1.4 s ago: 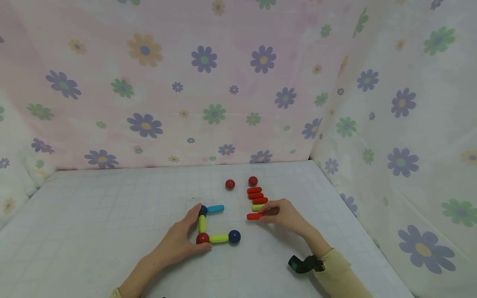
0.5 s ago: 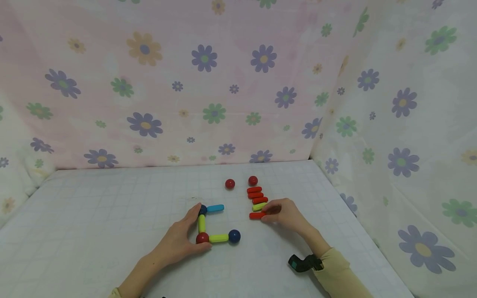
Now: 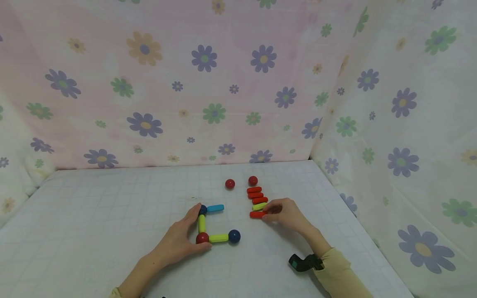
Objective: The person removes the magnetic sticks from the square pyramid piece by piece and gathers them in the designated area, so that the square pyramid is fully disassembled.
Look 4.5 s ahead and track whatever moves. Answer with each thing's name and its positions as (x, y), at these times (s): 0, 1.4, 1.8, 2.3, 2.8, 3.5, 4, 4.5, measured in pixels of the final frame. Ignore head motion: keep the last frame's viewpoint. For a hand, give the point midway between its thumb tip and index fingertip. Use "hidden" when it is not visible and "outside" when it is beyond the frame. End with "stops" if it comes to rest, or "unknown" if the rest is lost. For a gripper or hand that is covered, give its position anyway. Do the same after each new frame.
dark blue ball: (234, 236) (234, 236) (234, 236) (234, 236) (235, 236) (235, 233) (235, 232) (235, 217)
right hand: (267, 216) (254, 209) (241, 222) (232, 240) (232, 241) (233, 237) (234, 236) (236, 218)

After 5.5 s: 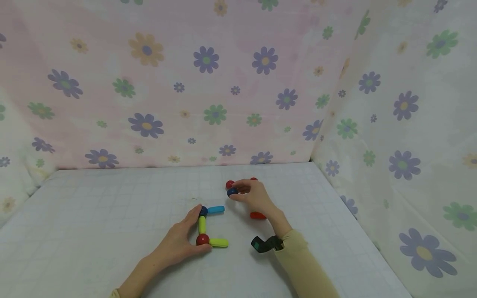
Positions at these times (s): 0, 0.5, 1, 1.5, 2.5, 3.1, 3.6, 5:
right hand: (235, 193) (237, 195) (238, 195) (239, 194) (240, 189) (228, 195) (220, 208) (213, 216)

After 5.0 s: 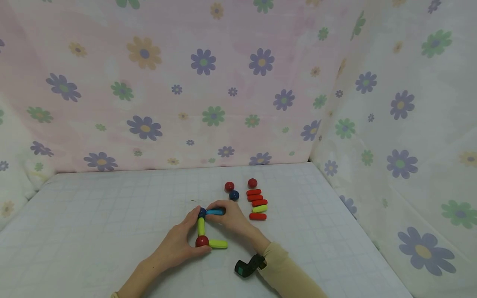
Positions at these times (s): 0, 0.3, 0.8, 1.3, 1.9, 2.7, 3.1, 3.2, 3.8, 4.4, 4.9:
light blue magnetic stick: (215, 212) (215, 212) (215, 212) (215, 212) (236, 212) (257, 219) (260, 223) stops
right hand: (209, 215) (210, 215) (209, 214) (211, 214) (230, 215) (257, 220) (260, 224) (261, 224) (263, 226) (262, 226) (251, 219)

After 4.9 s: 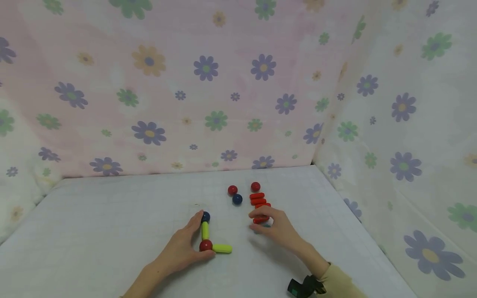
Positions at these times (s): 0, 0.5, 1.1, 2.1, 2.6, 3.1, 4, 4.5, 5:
yellow-green magnetic stick: (222, 248) (222, 248) (222, 247) (222, 245) (221, 242) (223, 242) (228, 237) (263, 233) (270, 232)
right hand: (254, 223) (223, 232) (219, 249) (217, 247) (216, 246) (216, 246) (222, 242) (259, 236) (268, 235)

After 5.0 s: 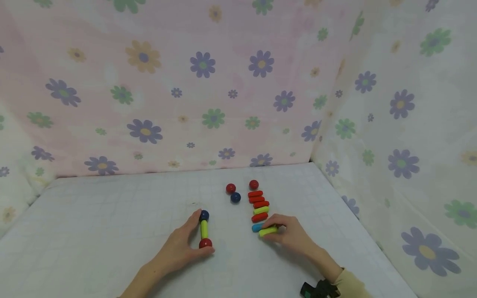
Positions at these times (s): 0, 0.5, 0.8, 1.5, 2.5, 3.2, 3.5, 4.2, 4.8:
dark blue ball: (204, 215) (204, 215) (204, 215) (204, 215) (205, 215) (209, 216) (216, 217) (226, 219) (231, 216)
red ball: (206, 244) (206, 244) (206, 244) (206, 244) (206, 244) (205, 246) (205, 245) (202, 240) (200, 236)
right hand: (266, 233) (269, 231) (271, 228) (273, 224) (208, 214) (209, 217) (216, 218) (226, 221) (232, 217)

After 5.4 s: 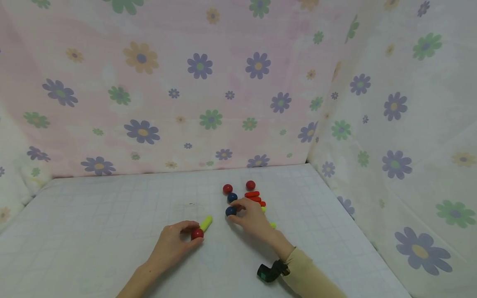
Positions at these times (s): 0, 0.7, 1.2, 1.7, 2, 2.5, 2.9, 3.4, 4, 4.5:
right hand: (233, 213) (241, 209) (241, 208) (242, 208) (242, 208) (243, 204) (234, 207) (214, 224) (208, 234) (207, 235)

